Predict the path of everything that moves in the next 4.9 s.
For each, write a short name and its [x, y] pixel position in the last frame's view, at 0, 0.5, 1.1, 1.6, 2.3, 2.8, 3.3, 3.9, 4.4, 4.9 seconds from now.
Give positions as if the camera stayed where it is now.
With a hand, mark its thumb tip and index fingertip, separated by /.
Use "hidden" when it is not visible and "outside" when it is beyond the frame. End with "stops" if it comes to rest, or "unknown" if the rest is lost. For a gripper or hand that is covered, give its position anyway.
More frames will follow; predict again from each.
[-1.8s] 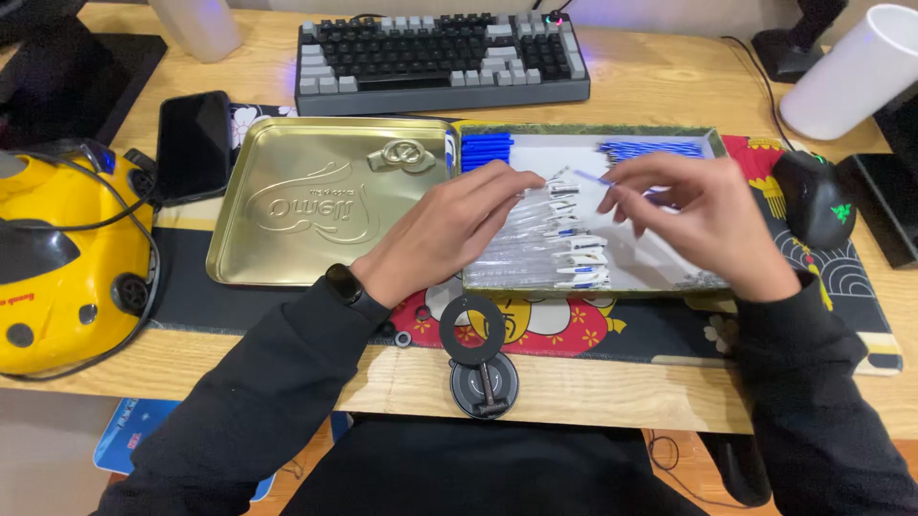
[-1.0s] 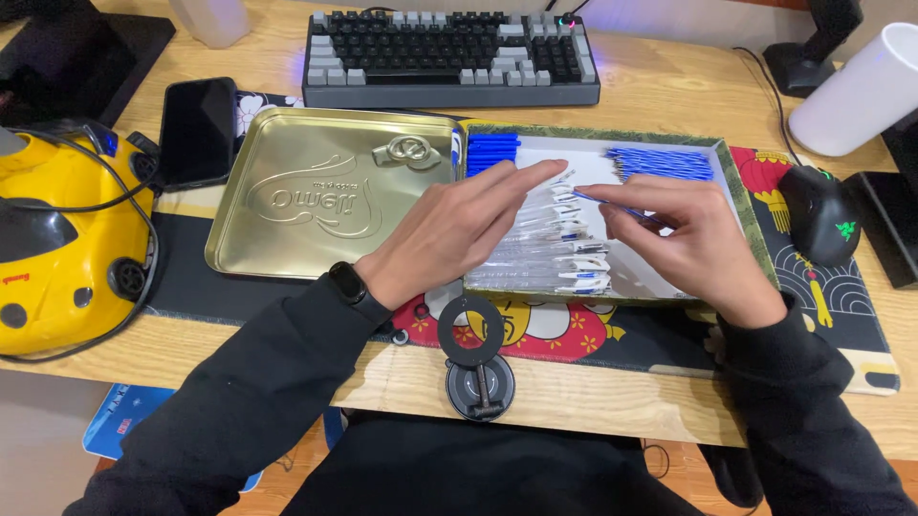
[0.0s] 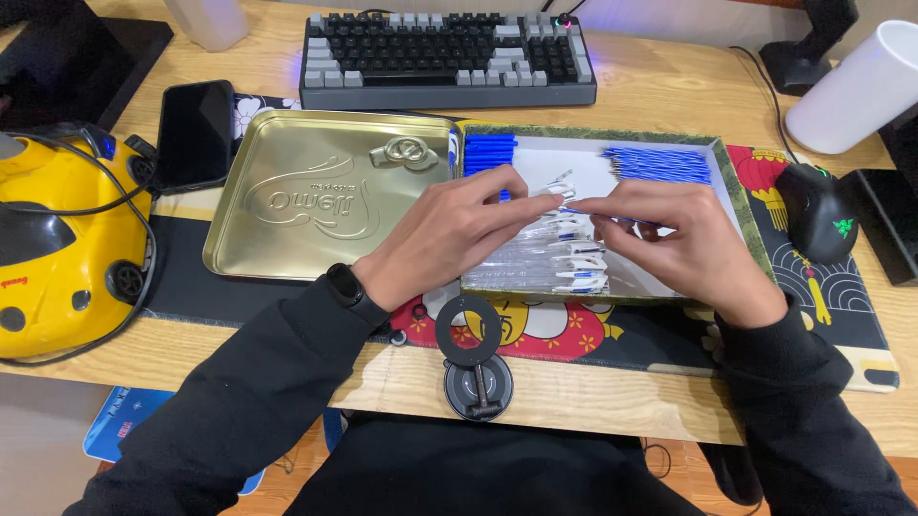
clear pen barrel with white clip: [536, 196] [536, 199] [525, 203] [520, 197] [516, 191] [517, 192] [499, 187] [469, 202] [477, 194] [484, 185]
short blue pen plunger: hidden hidden hidden hidden hidden hidden [523, 192] [528, 179] [530, 181] [519, 163]
left hand: [524, 216]/[564, 194] [523, 218]/[561, 199] [540, 224]/[546, 182] [523, 206]/[551, 166] [525, 199]/[555, 177] [525, 199]/[559, 175] [513, 193]/[538, 174] [521, 195]/[519, 167] [495, 176]/[478, 206] [490, 163]/[509, 137]
right hand: [595, 223]/[571, 206] [595, 225]/[570, 207] [561, 190]/[553, 193] [602, 82]/[544, 106] [521, 203]/[500, 202] [522, 202]/[502, 201] [545, 188]/[532, 176] [547, 172]/[540, 154] [522, 190]/[511, 176] [535, 162]/[525, 151]

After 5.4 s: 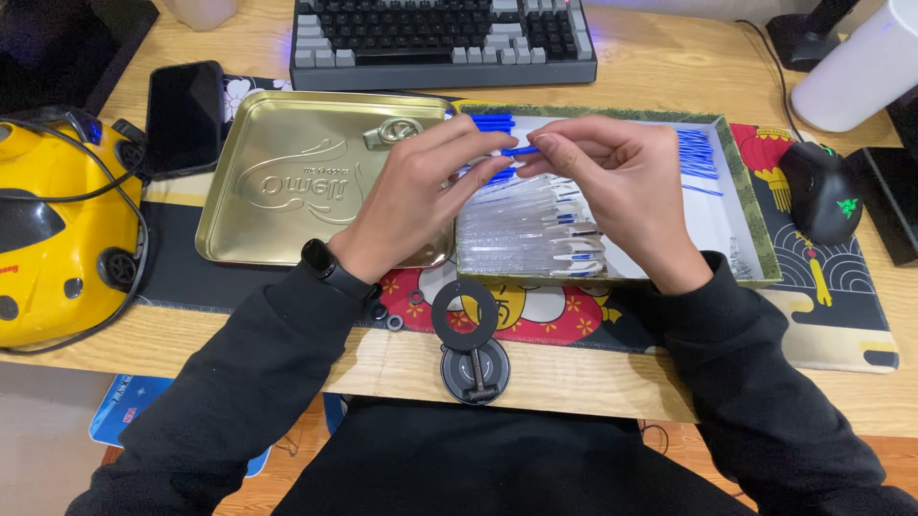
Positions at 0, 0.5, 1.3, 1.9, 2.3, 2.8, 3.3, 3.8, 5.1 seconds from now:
clear pen barrel with white clip: [488, 158] [487, 158] [486, 161] [486, 178] [506, 146] [512, 151] [445, 103] [433, 131] [443, 148]
short blue pen plunger: [522, 151] [527, 149] [529, 153] [521, 169] [563, 132] [559, 145] hidden hidden hidden
left hand: [505, 163]/[513, 142] [507, 160]/[517, 143] [511, 171]/[511, 151] [521, 192]/[520, 141] [507, 162]/[504, 143] [511, 168]/[518, 143] [449, 114]/[459, 99] [434, 134]/[423, 98] [436, 163]/[430, 179]
right hand: [537, 141]/[529, 141] [539, 135]/[529, 138] [536, 143]/[530, 144] [511, 177]/[510, 175] [579, 116]/[531, 132] [564, 138]/[534, 137] [626, 106]/[581, 129] [619, 145]/[613, 163] [621, 171]/[617, 169]

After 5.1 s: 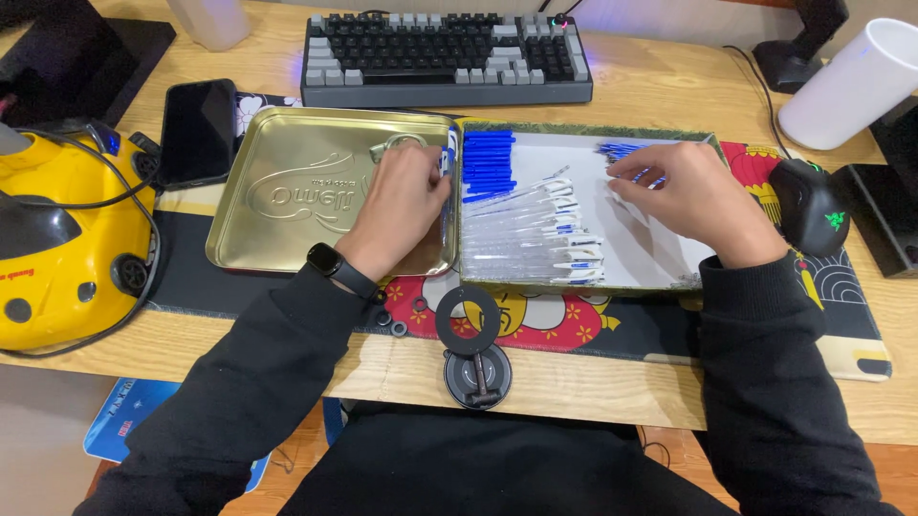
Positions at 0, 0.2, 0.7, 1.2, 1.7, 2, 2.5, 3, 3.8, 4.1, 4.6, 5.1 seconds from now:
clear pen barrel with white clip: [446, 162] [450, 159] [449, 145] hidden hidden hidden hidden hidden hidden [446, 139] stops
left hand: [440, 176]/[433, 191] [448, 164]/[447, 189] [471, 163]/[458, 191] [476, 166]/[457, 137] [474, 159]/[458, 134] [464, 147]/[466, 125] [463, 164]/[479, 148] [469, 167]/[488, 151] [477, 180]/[498, 171] [490, 191]/[492, 198] [497, 209]/[497, 207] [496, 210]/[496, 213]
right hand: [617, 184]/[612, 183] [619, 181]/[611, 185] [623, 174]/[614, 176] [621, 177]/[618, 178] [616, 181]/[612, 175] [570, 206]/[566, 200] [567, 216]/[550, 202] [558, 218]/[545, 206] [554, 216]/[545, 210] [555, 215]/[541, 213] [551, 212]/[542, 208] [553, 203]/[541, 202]

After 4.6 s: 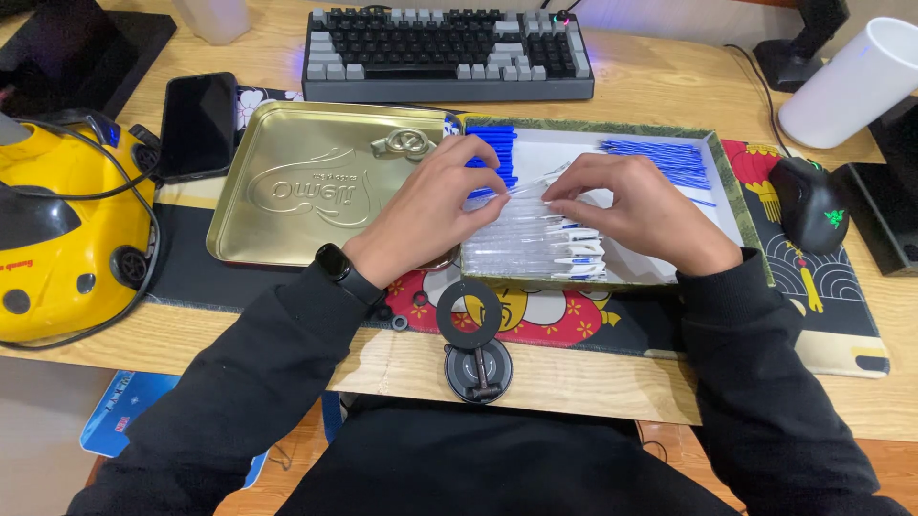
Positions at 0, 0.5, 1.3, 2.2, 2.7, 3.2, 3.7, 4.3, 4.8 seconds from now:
left hand: [500, 203]/[501, 201] [500, 204]/[499, 207] [503, 195]/[502, 198] [506, 188]/[512, 187] [505, 189]/[515, 184] [505, 193]/[516, 185] [507, 195]/[517, 185] [518, 190]/[523, 177] [519, 194]/[517, 184]
right hand: [555, 207]/[545, 203] [557, 197]/[545, 196] [556, 200]/[545, 185] [557, 184]/[537, 177] [554, 190]/[537, 184] [554, 190]/[534, 185] [555, 187]/[535, 185] [611, 147]/[600, 152] [649, 183]/[638, 164]

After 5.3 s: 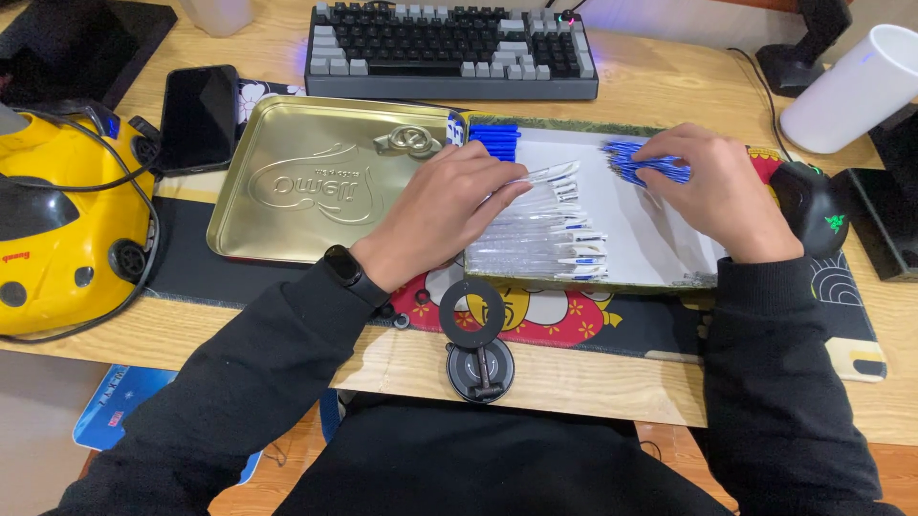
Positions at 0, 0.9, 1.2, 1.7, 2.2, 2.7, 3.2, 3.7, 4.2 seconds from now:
left hand: [524, 191]/[522, 184] [526, 192]/[518, 186] [516, 187]/[524, 182] [515, 178]/[521, 163] [518, 187]/[523, 175] [519, 189]/[525, 174] [522, 188]/[530, 171] [532, 193]/[545, 175] [527, 186]/[537, 178]
right hand: [641, 173]/[636, 163] [584, 200]/[575, 188] [590, 193]/[573, 186] [671, 250]/[659, 243] [693, 281]/[685, 288] [702, 272]/[685, 279] [719, 240]/[714, 243] [587, 146]/[594, 145] [609, 138]/[611, 140]

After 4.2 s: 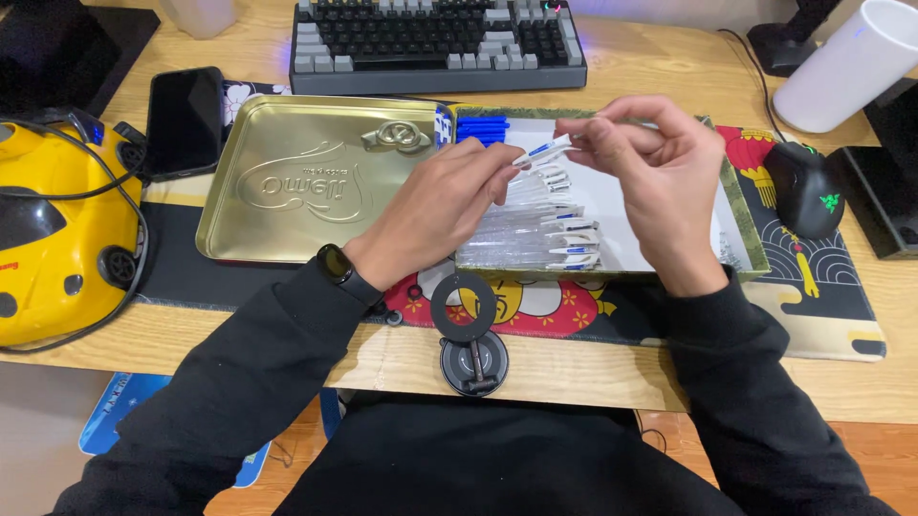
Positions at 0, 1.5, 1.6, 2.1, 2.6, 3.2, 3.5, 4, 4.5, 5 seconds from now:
clear pen barrel with white clip: [516, 162] [512, 164] [512, 164] [515, 169] [517, 176] [519, 180] [518, 178] [480, 142] [520, 172] [523, 174]
thin blue ink refill: hidden hidden hidden hidden [638, 171] [622, 158] [624, 153] [655, 148] [649, 114] [678, 104]
left hand: [511, 177]/[521, 169] [507, 172]/[526, 161] [506, 172]/[529, 161] [506, 175]/[527, 165] [511, 182]/[532, 172] [517, 190]/[527, 171] [516, 190]/[528, 170] [483, 125]/[511, 133] [528, 180]/[543, 177] [528, 180]/[551, 179]
right hand: [591, 125]/[593, 127] [619, 182]/[604, 165] [618, 184]/[606, 169] [621, 180]/[611, 164] [625, 174]/[616, 159] [635, 126]/[638, 127] [624, 139]/[629, 138] [658, 120]/[639, 110] [615, 135]/[587, 149] [632, 125]/[610, 124]

